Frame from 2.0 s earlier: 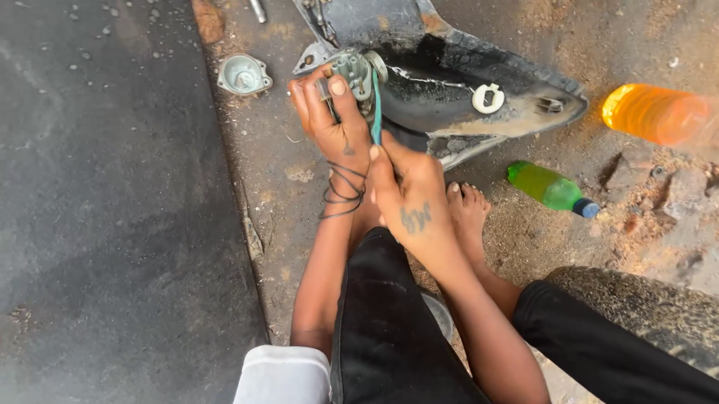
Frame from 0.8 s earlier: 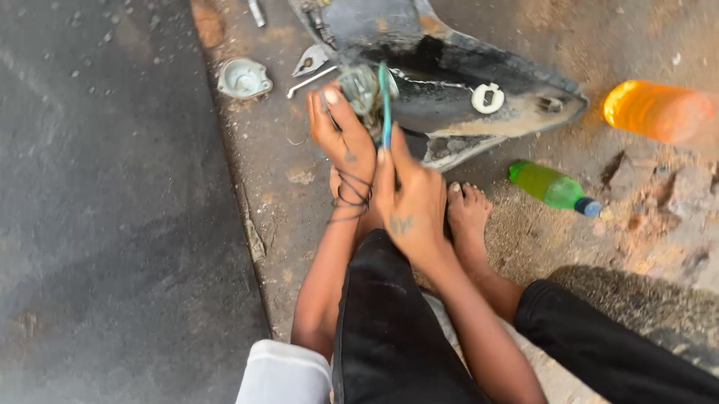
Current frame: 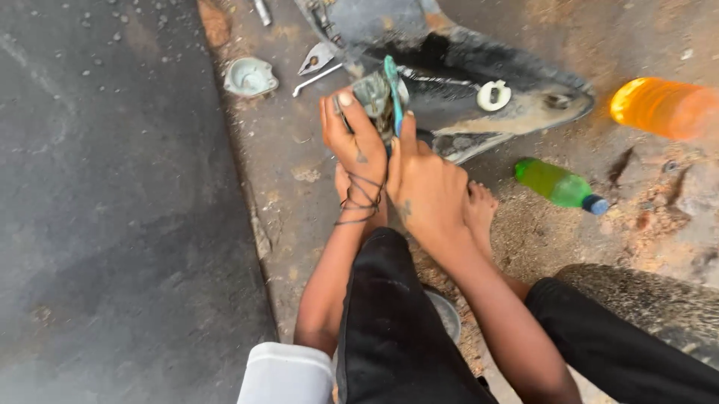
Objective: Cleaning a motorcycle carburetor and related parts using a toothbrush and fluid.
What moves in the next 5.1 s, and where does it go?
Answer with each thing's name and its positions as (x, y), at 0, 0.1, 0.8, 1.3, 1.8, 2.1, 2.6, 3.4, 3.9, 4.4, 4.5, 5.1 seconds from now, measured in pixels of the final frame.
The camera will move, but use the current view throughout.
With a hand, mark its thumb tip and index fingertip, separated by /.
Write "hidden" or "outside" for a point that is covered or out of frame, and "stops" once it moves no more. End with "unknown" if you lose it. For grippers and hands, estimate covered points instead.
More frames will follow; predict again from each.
grey metal carburetor: (374, 99) (366, 93) (392, 120) (384, 104) (371, 83) (384, 95) (381, 91) (404, 125) (417, 117) (412, 118) (392, 113) (352, 86)
teal and blue toothbrush: (399, 126) (394, 142) (415, 137) (405, 154) (397, 157) (403, 156) (437, 151) (454, 109) (457, 112) (443, 136) (458, 144) (386, 157)
left hand: (345, 97)/(354, 93) (334, 86)/(343, 84) (370, 111)/(374, 118) (353, 92)/(364, 92) (356, 86)/(355, 80) (374, 96)/(368, 90) (371, 90)/(364, 87) (341, 119)/(357, 104) (322, 122)/(399, 88) (392, 130)/(404, 88) (373, 122)/(383, 91) (354, 95)/(329, 73)
right hand: (394, 147)/(411, 115) (393, 167)/(409, 131) (415, 158)/(430, 127) (404, 172)/(414, 148) (395, 173)/(386, 156) (403, 170)/(394, 146) (438, 158)/(429, 139) (459, 112)/(434, 124) (460, 134)/(434, 125) (452, 141)/(420, 148) (461, 150)/(434, 149) (379, 171)/(379, 166)

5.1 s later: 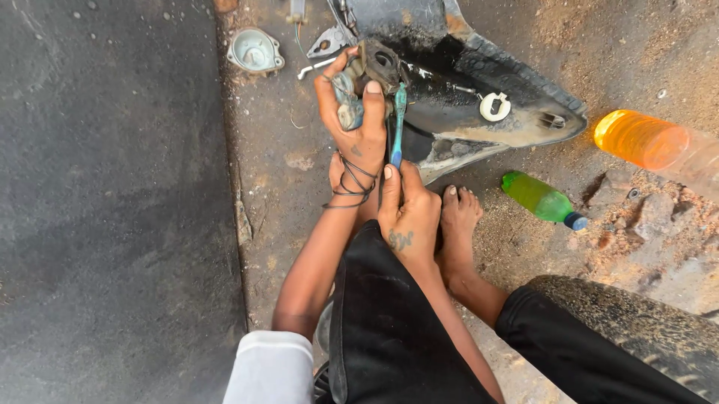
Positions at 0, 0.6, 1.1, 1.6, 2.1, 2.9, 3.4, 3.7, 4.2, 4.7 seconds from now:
grey metal carburetor: (370, 79) (381, 75) (390, 65) (377, 69) (381, 65) (395, 88) (408, 93) (393, 76) (395, 91) (397, 92)
teal and blue toothbrush: (397, 155) (412, 161) (446, 131) (454, 94) (475, 95) (423, 140) (432, 146) (425, 132) (419, 160) (418, 162)
left hand: (371, 88)/(347, 61) (383, 75)/(362, 55) (398, 62)/(379, 44) (371, 58)/(363, 46) (382, 58)/(369, 46) (396, 87)/(381, 72) (414, 89)/(398, 75) (398, 75)/(378, 61) (391, 86)/(378, 68) (395, 90)/(381, 70)
right hand: (389, 169)/(387, 163) (411, 173)/(409, 170) (445, 137)/(438, 152) (469, 115)/(471, 107) (474, 106)/(473, 121) (418, 147)/(413, 168) (427, 150)/(416, 168) (424, 136)/(411, 154) (421, 162)/(414, 180) (421, 163)/(416, 182)

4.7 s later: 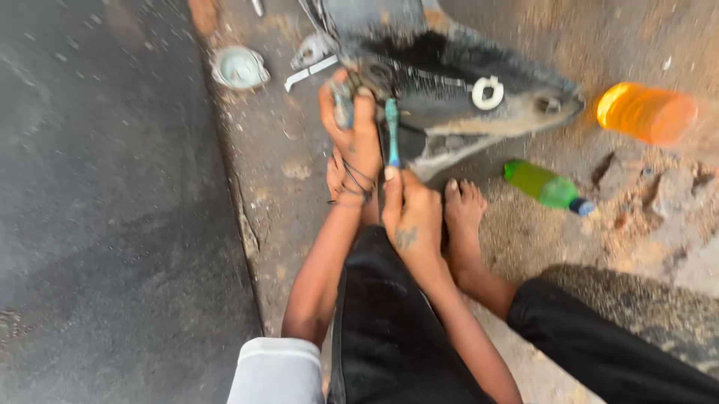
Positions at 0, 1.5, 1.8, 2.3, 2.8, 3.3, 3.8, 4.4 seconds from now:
grey metal carburetor: (366, 90) (337, 139) (332, 144) (333, 143) (322, 142) (306, 148) (282, 145) (297, 119)
teal and blue toothbrush: (393, 160) (407, 148) (404, 156) (405, 159) (390, 162) (378, 163) (359, 173) (361, 182)
left hand: (363, 89)/(347, 70) (294, 110)/(346, 98) (292, 116)/(351, 107) (304, 122)/(360, 111) (289, 117)/(339, 103) (264, 135)/(313, 110) (280, 114)/(288, 109) (248, 140)/(279, 84)
right hand: (395, 163)/(395, 181) (416, 156)/(415, 150) (408, 162)/(410, 147) (409, 165)/(404, 164) (396, 172)/(395, 166) (386, 166)/(391, 165) (369, 183)/(368, 192) (370, 171)/(355, 205)

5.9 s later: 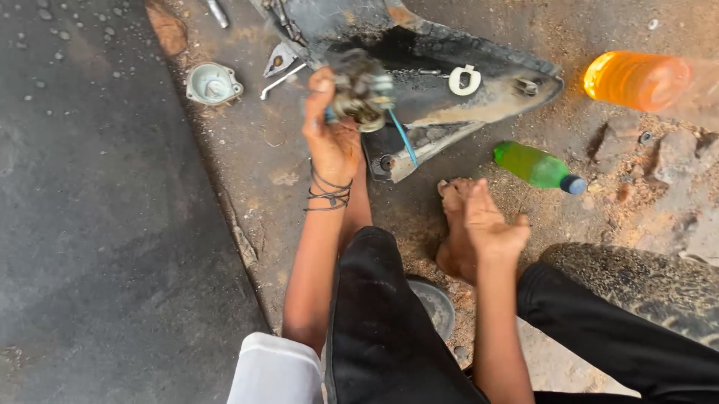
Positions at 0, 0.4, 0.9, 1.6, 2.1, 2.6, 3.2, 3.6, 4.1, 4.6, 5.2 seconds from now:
grey metal carburetor: (359, 90) (379, 92) (383, 100) (378, 95) (378, 89) (393, 70) (381, 65) (384, 65) (386, 65) (385, 67) (395, 53)
green plastic bottle with blue cap: (536, 167) (539, 163) (636, 161) hidden (615, 183) (641, 178) (639, 204) (621, 214) (636, 197) (626, 214) (603, 199)
left hand: (317, 90)/(327, 71) (365, 85)/(361, 65) (368, 87)/(380, 52) (343, 98)/(380, 64) (349, 90)/(376, 58) (370, 44)/(375, 47) (352, 48)/(372, 45) (351, 51)/(364, 48) (342, 59)/(371, 62) (335, 61)/(376, 58) (342, 69)/(377, 49)
right hand: (525, 209)/(484, 179) (568, 156)/(533, 150) (597, 179)/(646, 128) (584, 209)/(690, 151) (609, 205)/(680, 155) (604, 205)/(700, 162) (565, 216)/(672, 189) (534, 212)/(637, 191) (568, 212)/(682, 185) (573, 206)/(676, 180) (588, 207)/(685, 177)

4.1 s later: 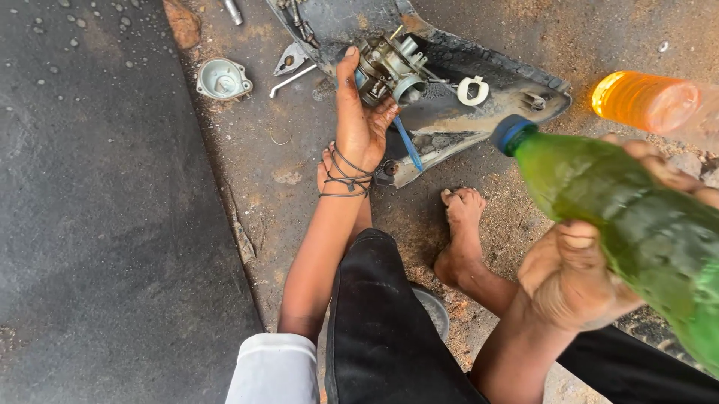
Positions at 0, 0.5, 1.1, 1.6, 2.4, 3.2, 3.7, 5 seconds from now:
grey metal carburetor: (391, 70) (390, 71) (400, 58) (411, 49) (407, 50) (400, 56) (406, 59) (429, 65)
left hand: (346, 63)/(376, 66) (340, 65)/(381, 62) (346, 73)/(382, 53) (368, 84)/(391, 51) (402, 100)/(394, 44) (428, 102)/(384, 73) (433, 99)/(377, 80) (437, 106)/(397, 86)
right hand: (570, 224)/(687, 201) (575, 218)/(681, 195) (590, 219)/(691, 192) (598, 218)/(697, 192) (600, 234)/(692, 196) outside (692, 289)/(711, 238) (598, 227)/(694, 192)

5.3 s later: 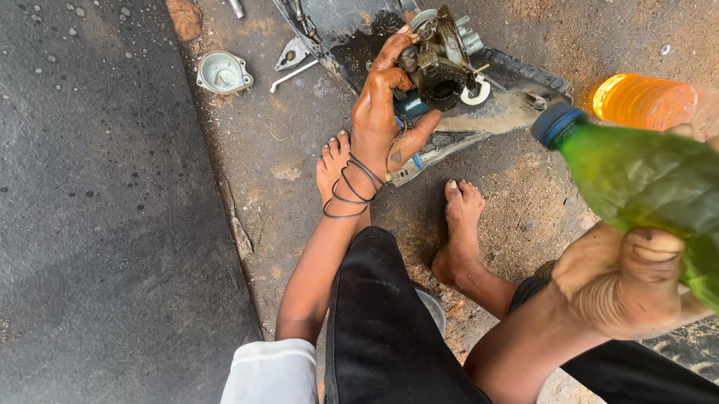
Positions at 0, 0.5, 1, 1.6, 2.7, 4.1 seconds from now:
grey metal carburetor: (440, 63) (449, 73) (451, 87) (463, 97) (478, 79) (445, 102)
green plastic bottle with blue cap: (652, 189) (649, 176) (640, 162) (631, 137) (716, 245) outside
left hand: (432, 90)/(406, 80) (436, 107)/(415, 95) (416, 103)/(403, 121) (428, 119)/(423, 124) (442, 114)/(437, 108) (457, 142)/(428, 99)
right hand: (634, 223)/outside (621, 193)/(706, 160) (593, 172)/(681, 137) (607, 146)/(699, 123) (680, 256)/outside (643, 270)/outside

